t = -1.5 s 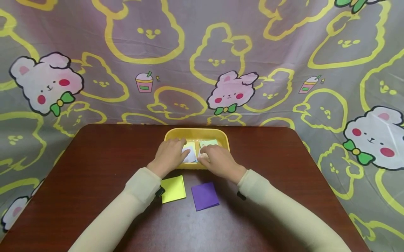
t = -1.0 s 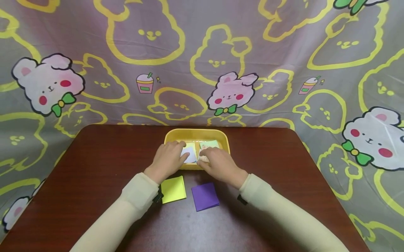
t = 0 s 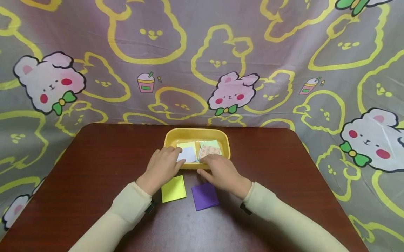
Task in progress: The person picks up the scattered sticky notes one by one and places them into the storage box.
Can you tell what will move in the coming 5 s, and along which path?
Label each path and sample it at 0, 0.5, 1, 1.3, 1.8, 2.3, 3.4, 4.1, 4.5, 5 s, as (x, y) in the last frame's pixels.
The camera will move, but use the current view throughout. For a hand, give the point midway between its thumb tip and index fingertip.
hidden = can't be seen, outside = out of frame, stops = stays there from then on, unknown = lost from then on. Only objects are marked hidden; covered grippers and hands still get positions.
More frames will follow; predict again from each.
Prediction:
left hand: (183, 156) (184, 161) (186, 167) (187, 171) (189, 178) (189, 179) (186, 179) (185, 179) (186, 180) (189, 181)
right hand: (199, 168) (199, 173) (198, 180) (198, 183) (199, 185) (200, 191) (202, 194) (204, 192) (207, 190) (210, 187)

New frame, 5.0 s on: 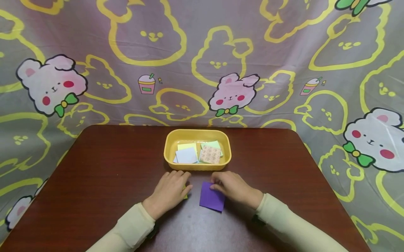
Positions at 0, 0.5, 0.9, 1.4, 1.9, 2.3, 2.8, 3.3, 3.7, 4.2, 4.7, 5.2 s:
purple sticky note pad: (213, 197) (217, 193) (221, 191) (226, 189) (236, 184) (239, 182) (241, 177) (240, 173) (240, 170) (237, 166) (233, 163) (229, 159)
left hand: (190, 182) (193, 182) (197, 181) (202, 182) (203, 182) (208, 181) (211, 178) (211, 176) (212, 174) (213, 168) (212, 165) (209, 162)
right hand: (211, 187) (216, 183) (220, 182) (226, 180) (236, 176) (239, 173) (241, 170) (240, 164) (240, 163) (238, 158) (233, 154) (230, 151)

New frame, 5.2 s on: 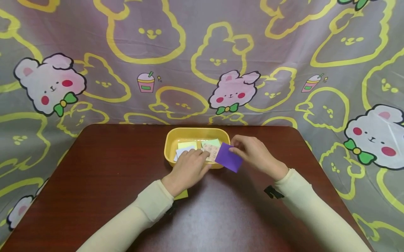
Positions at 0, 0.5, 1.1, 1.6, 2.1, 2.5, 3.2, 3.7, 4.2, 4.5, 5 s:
purple sticky note pad: (230, 157) (227, 156) (223, 154) (220, 151) (218, 149) (216, 149) (216, 151) (213, 152) stops
left hand: (210, 161) (209, 160) (208, 158) (207, 157) (205, 152) (204, 151) (202, 151) stops
right hand: (231, 149) (228, 148) (224, 146) (221, 144) (219, 141) (217, 141) (214, 143) (212, 147) stops

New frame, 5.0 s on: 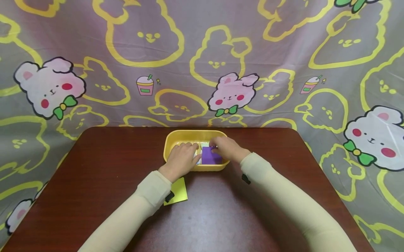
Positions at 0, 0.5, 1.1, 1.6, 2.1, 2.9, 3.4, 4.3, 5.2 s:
left hand: (199, 152) (199, 153) (198, 152) (197, 152) (196, 154) (192, 161) (191, 164) (188, 170) (184, 176)
right hand: (211, 150) (209, 152) (206, 150) (204, 150) (204, 153) (203, 162) (202, 169) (201, 177) (201, 185)

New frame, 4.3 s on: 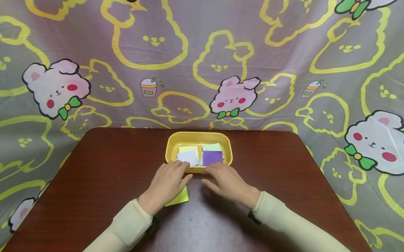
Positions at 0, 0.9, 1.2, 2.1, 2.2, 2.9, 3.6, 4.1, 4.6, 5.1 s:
left hand: (190, 172) (185, 177) (184, 178) (178, 181) (177, 181) (176, 187) (176, 191) (177, 189) (177, 185) (175, 182)
right hand: (202, 178) (202, 186) (201, 189) (199, 196) (199, 197) (198, 199) stops

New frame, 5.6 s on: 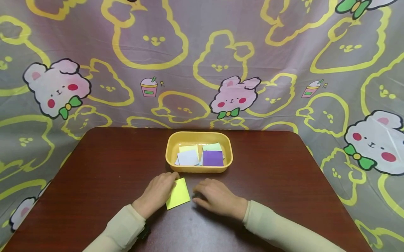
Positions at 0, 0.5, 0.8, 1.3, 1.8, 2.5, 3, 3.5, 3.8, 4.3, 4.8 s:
neon yellow sticky note pad: (177, 193) (177, 192) (178, 192) (177, 191) (177, 188) (176, 181) (177, 178) (177, 174) (177, 173) (177, 167) (179, 163)
left hand: (175, 183) (178, 182) (178, 182) (178, 181) (178, 178) (177, 171) (178, 167) (178, 164) (177, 162) (178, 157) (179, 153)
right hand: (193, 198) (192, 197) (192, 197) (191, 196) (191, 195) (189, 192) (190, 189) (192, 185) (193, 183) (194, 180) (194, 175)

